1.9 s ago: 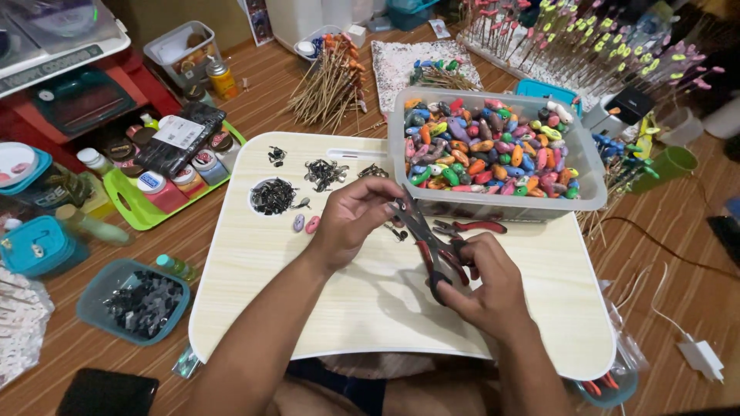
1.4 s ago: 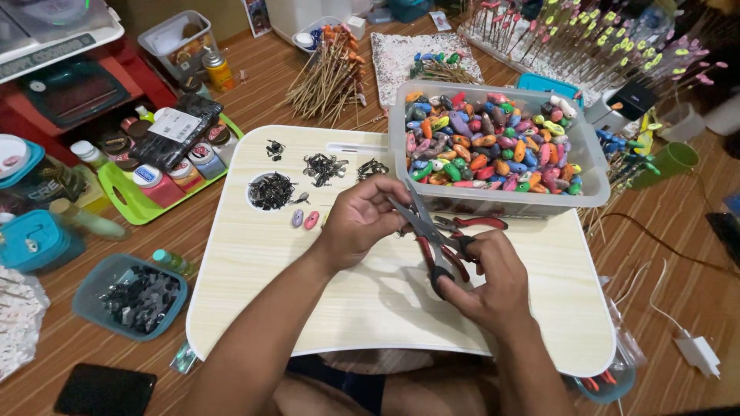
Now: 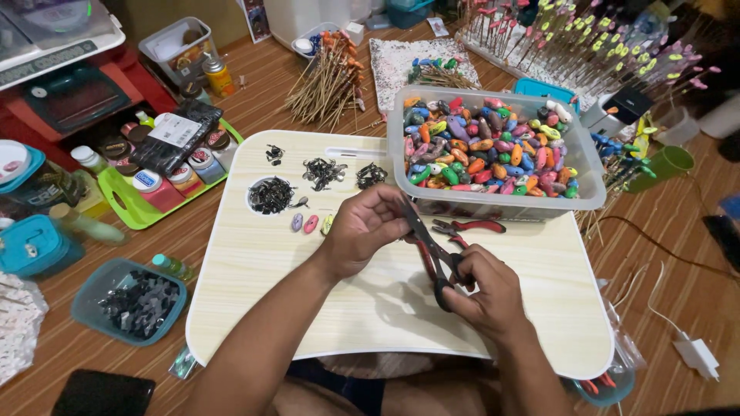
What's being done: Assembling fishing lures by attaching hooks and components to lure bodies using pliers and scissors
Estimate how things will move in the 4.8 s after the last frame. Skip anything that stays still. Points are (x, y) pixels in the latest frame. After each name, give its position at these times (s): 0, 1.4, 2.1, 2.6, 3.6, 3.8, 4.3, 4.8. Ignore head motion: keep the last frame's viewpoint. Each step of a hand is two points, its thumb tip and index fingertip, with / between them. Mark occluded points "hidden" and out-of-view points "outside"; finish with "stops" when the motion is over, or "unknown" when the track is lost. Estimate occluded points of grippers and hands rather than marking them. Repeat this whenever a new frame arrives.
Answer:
black-handled scissors: (435, 248) (464, 239) (449, 251) (464, 259) stops
dark lure body: (404, 210) (405, 209) (332, 149) (311, 136) (356, 165) (370, 173) (367, 172) (383, 189)
thin threading wire: hidden hidden (368, 222) (374, 215) (388, 200) (388, 201) (386, 202) hidden
left hand: (407, 222)/(407, 206) (419, 218)/(411, 197) (338, 148)/(333, 140) (320, 142)/(310, 126) (343, 162)/(353, 142) (352, 171)/(364, 148) (346, 167)/(366, 149) (365, 180)/(384, 166)
right hand: (434, 285)/(459, 283) (482, 277)/(495, 266) (456, 255)/(452, 227) (358, 220)/(362, 216) (387, 204)/(386, 194) (399, 197)/(396, 190) (393, 205)/(395, 192) (392, 207)/(396, 195)

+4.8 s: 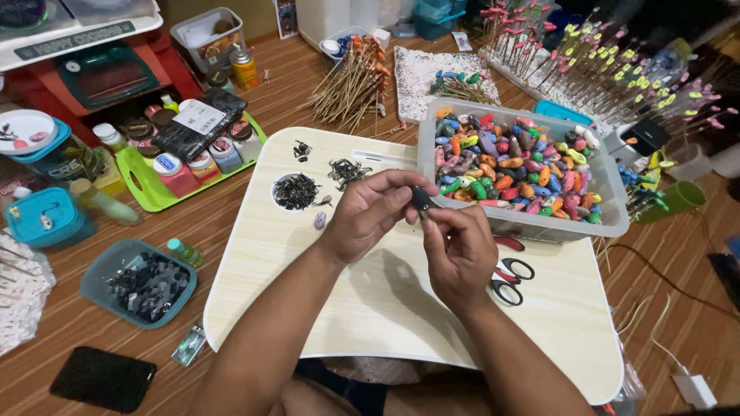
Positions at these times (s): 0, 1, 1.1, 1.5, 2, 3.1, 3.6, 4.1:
dark lure body: (421, 199) (423, 205) (422, 206) (424, 214) (421, 220) (416, 208) (406, 190) (430, 215)
fishing hook with spinner blade: hidden (426, 247) (426, 248) (424, 248) (416, 250) (412, 268) hidden hidden
left hand: (404, 188)/(423, 176) (410, 194)/(426, 186) (409, 196)/(425, 188) (411, 204)/(424, 198) (410, 210)/(417, 207) (437, 212)/(417, 193) (418, 195)/(408, 181) (439, 215)/(438, 205)
right hand: (427, 218)/(432, 206) (426, 222)/(428, 214) (427, 223)/(427, 214) (428, 226)/(426, 221) (425, 231)/(424, 227) (413, 225)/(415, 225) (411, 221)/(413, 215) (447, 207)/(451, 203)

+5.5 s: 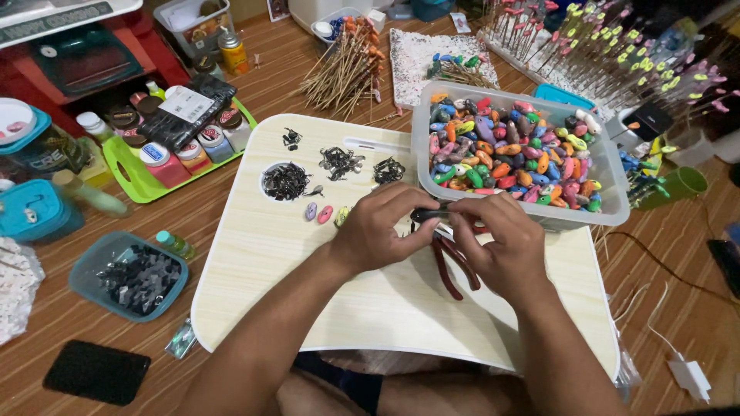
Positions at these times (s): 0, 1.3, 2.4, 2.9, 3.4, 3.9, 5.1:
dark lure body: (424, 215) (414, 213) (447, 203) (451, 204) (451, 206) (457, 209) (450, 210)
fishing hook with spinner blade: hidden (396, 212) hidden (432, 206) (438, 212) (445, 218) hidden
left hand: (434, 220)/(436, 209) (427, 227)/(427, 216) (430, 200)/(435, 196) (437, 211)/(442, 197) (434, 206)/(440, 200) (440, 214)/(444, 209) (443, 214)/(448, 199)
right hand: (452, 211)/(452, 207) (458, 224)/(459, 225) (453, 207)/(455, 195) (455, 209)/(456, 194) (470, 214)/(469, 197) (478, 203)/(477, 198) (459, 207)/(456, 201)

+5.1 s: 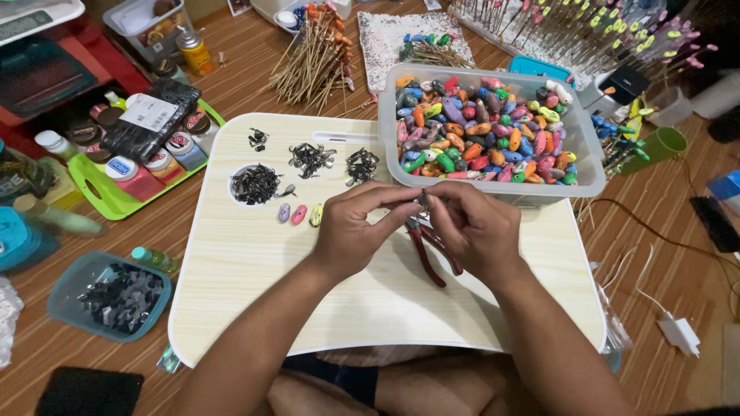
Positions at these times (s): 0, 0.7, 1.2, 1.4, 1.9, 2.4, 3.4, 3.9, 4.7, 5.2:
dark lure body: (422, 201) (423, 200) (384, 191) (384, 184) (405, 190) (413, 213) stops
fishing hook with spinner blade: hidden (414, 201) (377, 195) (378, 189) hidden hidden (415, 207) (413, 206) (415, 206) (418, 213)
left hand: (415, 206)/(418, 190) (417, 211)/(412, 191) (396, 189)/(391, 171) (394, 187)/(394, 169) (404, 199)/(403, 176) (407, 211)/(416, 196) (414, 210)/(421, 194) (415, 214)/(419, 194) (411, 216)/(410, 187) (404, 205)/(412, 191)
right hand: (431, 197)/(427, 191) (436, 194)/(431, 186) (436, 203)/(433, 202) (389, 249)/(389, 245) (420, 206)/(416, 197) (427, 206)/(422, 205) (436, 216)/(436, 197) (439, 215)/(439, 196) (429, 225)/(440, 201) (419, 231)/(439, 215)

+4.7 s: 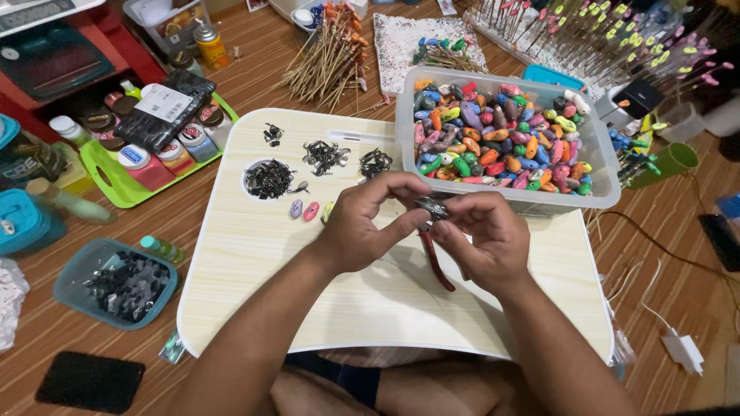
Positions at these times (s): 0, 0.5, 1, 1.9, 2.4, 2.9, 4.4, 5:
red-handled long-nose pliers: (437, 254) (437, 254) (433, 250) (506, 264) (490, 263) (488, 261) (489, 253) (495, 257)
dark lure body: (432, 208) (432, 212) (418, 202) (443, 226) (442, 244) (440, 247) (426, 212) (436, 236)
left hand: (427, 216)/(427, 188) (421, 205)/(429, 192) (430, 219)/(425, 183) (444, 253)/(454, 229) (446, 257)/(451, 235) (446, 262)/(448, 239) (431, 230)/(434, 212) (441, 259)/(447, 233)
right hand: (442, 226)/(455, 204) (431, 232)/(452, 218) (435, 276)/(455, 247) (513, 280)/(501, 266) (508, 277)/(505, 270) (508, 270)/(503, 259) (501, 268)/(508, 256) (514, 271)/(516, 256)

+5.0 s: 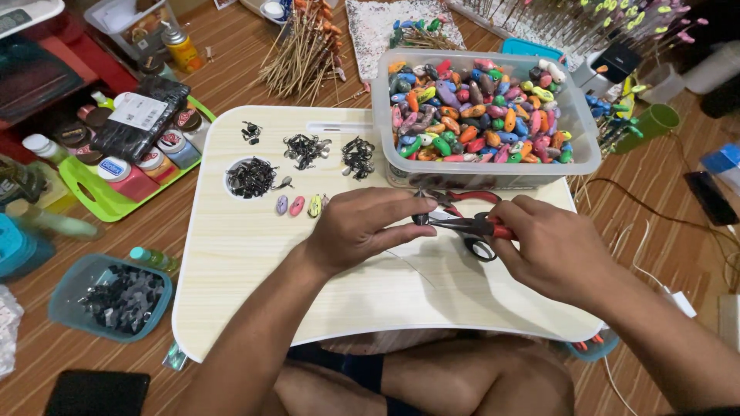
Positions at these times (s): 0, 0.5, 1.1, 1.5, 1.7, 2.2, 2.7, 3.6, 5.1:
red-handled long-nose pliers: (480, 228) (478, 233) (477, 218) (476, 215) (498, 199) (485, 210) (482, 212) (466, 186) (474, 224)
dark lure body: (420, 211) (421, 216) (417, 214) (410, 190) (419, 187) (413, 191) (421, 194) (407, 186) (417, 210)
left hand: (426, 234)/(430, 208) (425, 235)/(428, 215) (420, 227)/(419, 211) (418, 213)/(418, 177) (409, 192)/(423, 170) (415, 197)/(419, 177) (412, 192)/(425, 178) (407, 198)/(409, 170) (418, 220)/(436, 201)
right hand: (501, 240)/(502, 225) (499, 240)/(503, 224) (499, 202)/(501, 193) (489, 224)/(493, 211) (472, 213)/(472, 205) (429, 202)/(430, 184) (429, 205)/(432, 188) (441, 212)/(440, 196) (471, 236)/(471, 234)

